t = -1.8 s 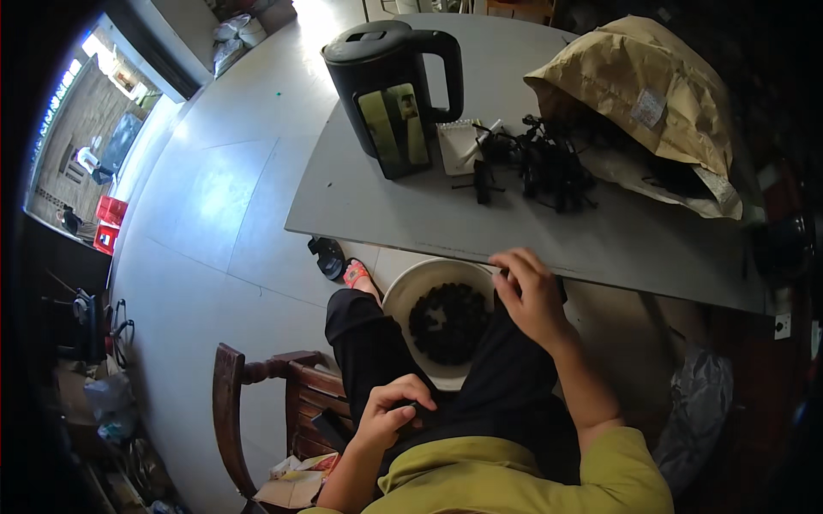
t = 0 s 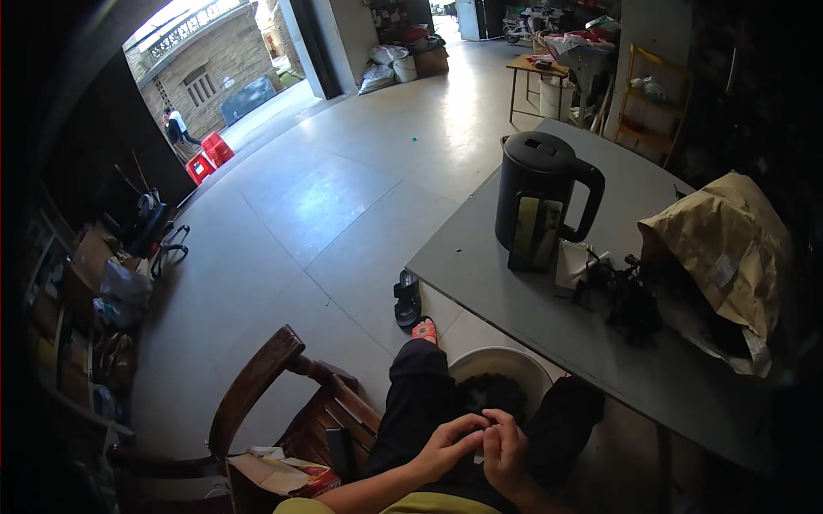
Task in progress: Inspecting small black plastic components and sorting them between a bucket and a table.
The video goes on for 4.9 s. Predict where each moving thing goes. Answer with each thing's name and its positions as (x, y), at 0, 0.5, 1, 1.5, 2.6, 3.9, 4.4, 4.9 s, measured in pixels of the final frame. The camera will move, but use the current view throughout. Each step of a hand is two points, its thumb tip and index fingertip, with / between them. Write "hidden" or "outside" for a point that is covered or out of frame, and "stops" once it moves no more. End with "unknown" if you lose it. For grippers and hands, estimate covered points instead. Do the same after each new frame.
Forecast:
small dark handheld tool: hidden hidden hidden hidden (477, 454) hidden (493, 476) hidden
left hand: (482, 436)/(491, 428) (478, 434)/(487, 431) (482, 457)/(498, 441) (473, 485)/(480, 470) (467, 449)/(484, 447) (487, 436)/(493, 437) (476, 491)/(480, 474) (458, 508)/(474, 492)
right hand: (487, 429)/(486, 414) (477, 435)/(482, 417) (512, 439)/(503, 439) (482, 475)/(469, 474) (579, 329)/(580, 312) (490, 440)/(503, 417) (514, 475)/(490, 470) (466, 501)/(456, 511)

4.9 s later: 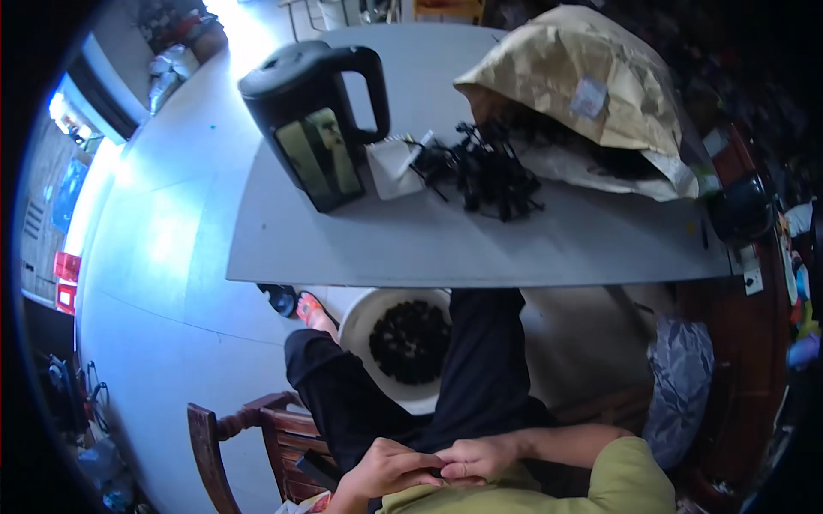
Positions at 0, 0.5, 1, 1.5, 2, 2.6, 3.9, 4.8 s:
left hand: (441, 485)/(443, 462) (398, 422)/(403, 420) (380, 395)/(391, 391) (396, 378)/(378, 358) (425, 402)/(422, 383) (411, 393)/(419, 387) (428, 467)/(422, 447) (379, 389)/(387, 392)
right hand: (442, 477)/(442, 486) (449, 215)/(466, 205) (502, 145)/(498, 123) (401, 352)/(401, 350) (424, 365)/(433, 388) (414, 380)/(423, 380) (430, 463)/(432, 453) (487, 193)/(484, 187)

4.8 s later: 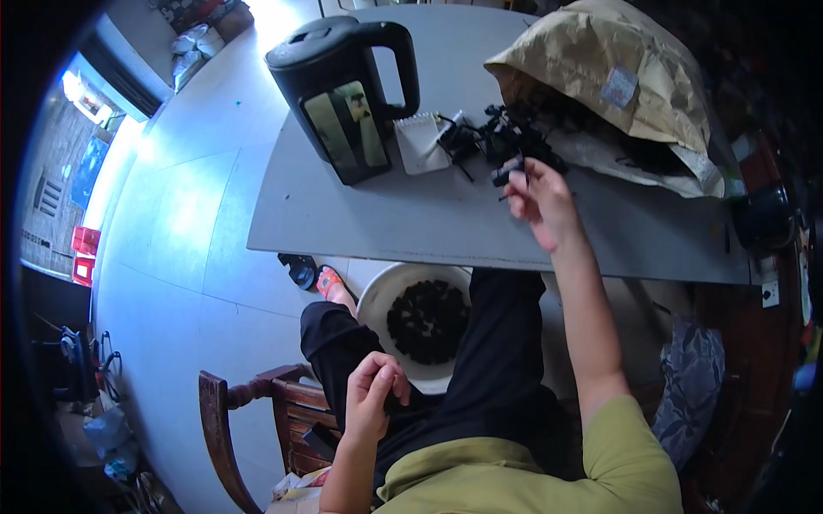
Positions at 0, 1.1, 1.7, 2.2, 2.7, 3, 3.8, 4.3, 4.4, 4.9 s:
small dark handheld tool: hidden hidden (418, 405) (411, 415) (404, 425) (373, 402) (379, 376) (411, 381) (407, 383) (406, 394)
small black plastic component: (509, 172) (419, 386) (444, 387) hidden hidden hidden hidden hidden hidden hidden
small black plastic component: hidden hidden hidden hidden hidden hidden (418, 363) (421, 373) (422, 376) (425, 385)
left hand: (391, 368)/(398, 371) (411, 383)/(415, 382) (443, 408)/(434, 390) (438, 446)/(431, 424) (429, 442)/(422, 415) (350, 387)/(374, 389) (402, 369)/(403, 355) (434, 374)/(440, 362) (428, 375)/(437, 366) (429, 410)/(430, 389)
right hand: (510, 176)/(508, 171) (408, 396)/(404, 363) (448, 384)/(434, 384) (442, 431)/(435, 441) (429, 429)/(442, 419) (512, 200)/(510, 193) (433, 368)/(414, 350) (434, 358)/(424, 341) (427, 368)/(421, 348) (449, 382)/(432, 382)

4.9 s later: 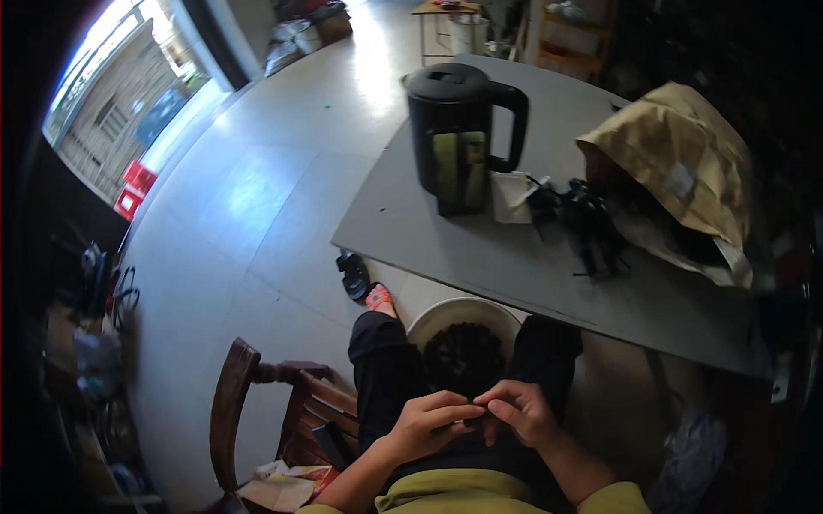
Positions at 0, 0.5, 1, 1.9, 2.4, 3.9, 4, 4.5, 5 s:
small dark handheld tool: (453, 407) (450, 416) (448, 426) hidden hidden hidden (460, 412) (449, 419) (438, 427)
small black plastic component: hidden hidden (601, 268) (482, 389) hidden hidden hidden hidden hidden
left hand: (469, 427)/(479, 407) (463, 467)/(472, 449) (471, 440)/(470, 424) (483, 399)/(480, 370) (474, 400)/(481, 390) (461, 422)/(463, 402) (460, 425)/(457, 409) (450, 474)/(447, 446) (454, 432)/(450, 419)
right hand: (496, 405)/(480, 402) (474, 461)/(466, 466) (509, 395)/(508, 376) (510, 377)/(494, 390) (474, 387)/(469, 368) (489, 397)/(469, 403) (501, 397)/(470, 407) (465, 460)/(459, 465) (505, 379)/(512, 365)

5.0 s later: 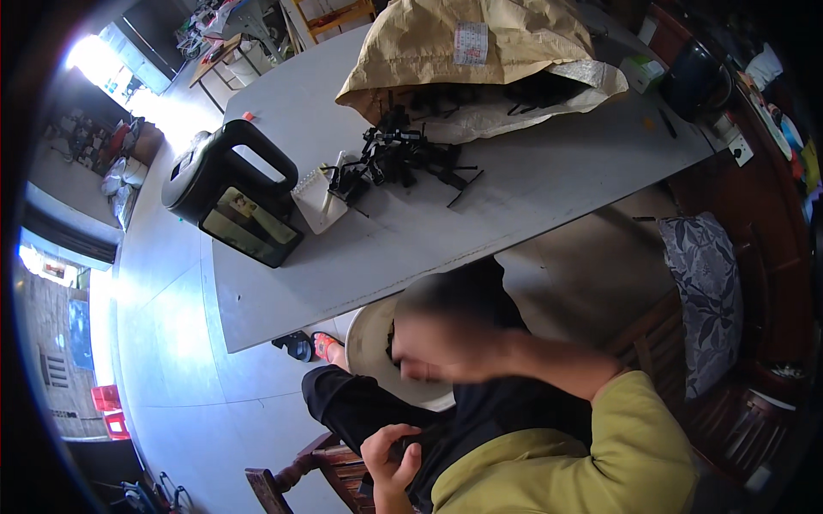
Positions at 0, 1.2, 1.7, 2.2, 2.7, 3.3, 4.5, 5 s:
small dark handheld tool: (401, 447) (430, 455) (431, 462) (414, 442) (427, 443) (311, 422) hidden hidden
small black plastic component: (457, 182) (436, 442) (433, 441) (415, 430) (427, 432) hidden hidden hidden
left hand: (416, 443)/(409, 432) (452, 452)/(442, 437) (442, 474)/(431, 450) (433, 439)/(420, 433) (448, 438)/(434, 434) (302, 421)/(307, 420) (322, 404)/(325, 405) (363, 394)/(350, 386)
right hand: (415, 373)/(413, 355) (446, 446)/(441, 443) (444, 463)/(441, 451) (420, 418)/(414, 422) (427, 414)/(427, 419) (422, 410)/(421, 407) (426, 369)/(429, 359) (403, 355)/(397, 346)

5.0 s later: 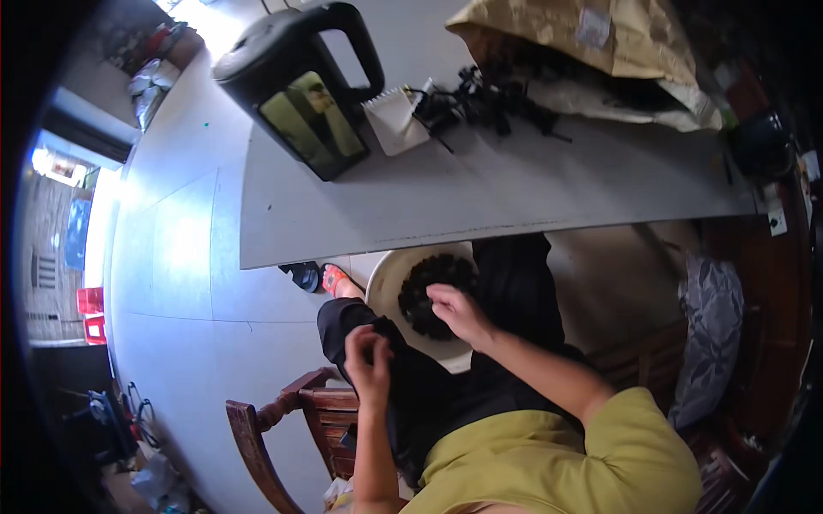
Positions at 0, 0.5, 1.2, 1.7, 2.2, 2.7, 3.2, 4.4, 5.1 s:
small black plastic component: hidden hidden hidden hidden hidden hidden hidden (461, 209) (439, 377)
left hand: (382, 340)/(371, 329) (430, 369)/(429, 357) (458, 373)/(457, 359) (441, 370)/(445, 364) (455, 373)/(450, 355) (474, 390)/(463, 377) (473, 453)/(474, 434) (423, 366)/(425, 354) (443, 380)/(442, 364)
right hand: (432, 307)/(427, 296) (465, 353)/(446, 328) (451, 363)/(435, 351) (439, 375)/(431, 351) (465, 367)/(455, 362) (469, 362)/(462, 372) (476, 449)/(482, 440) (480, 210)/(471, 213) (445, 376)/(431, 357)

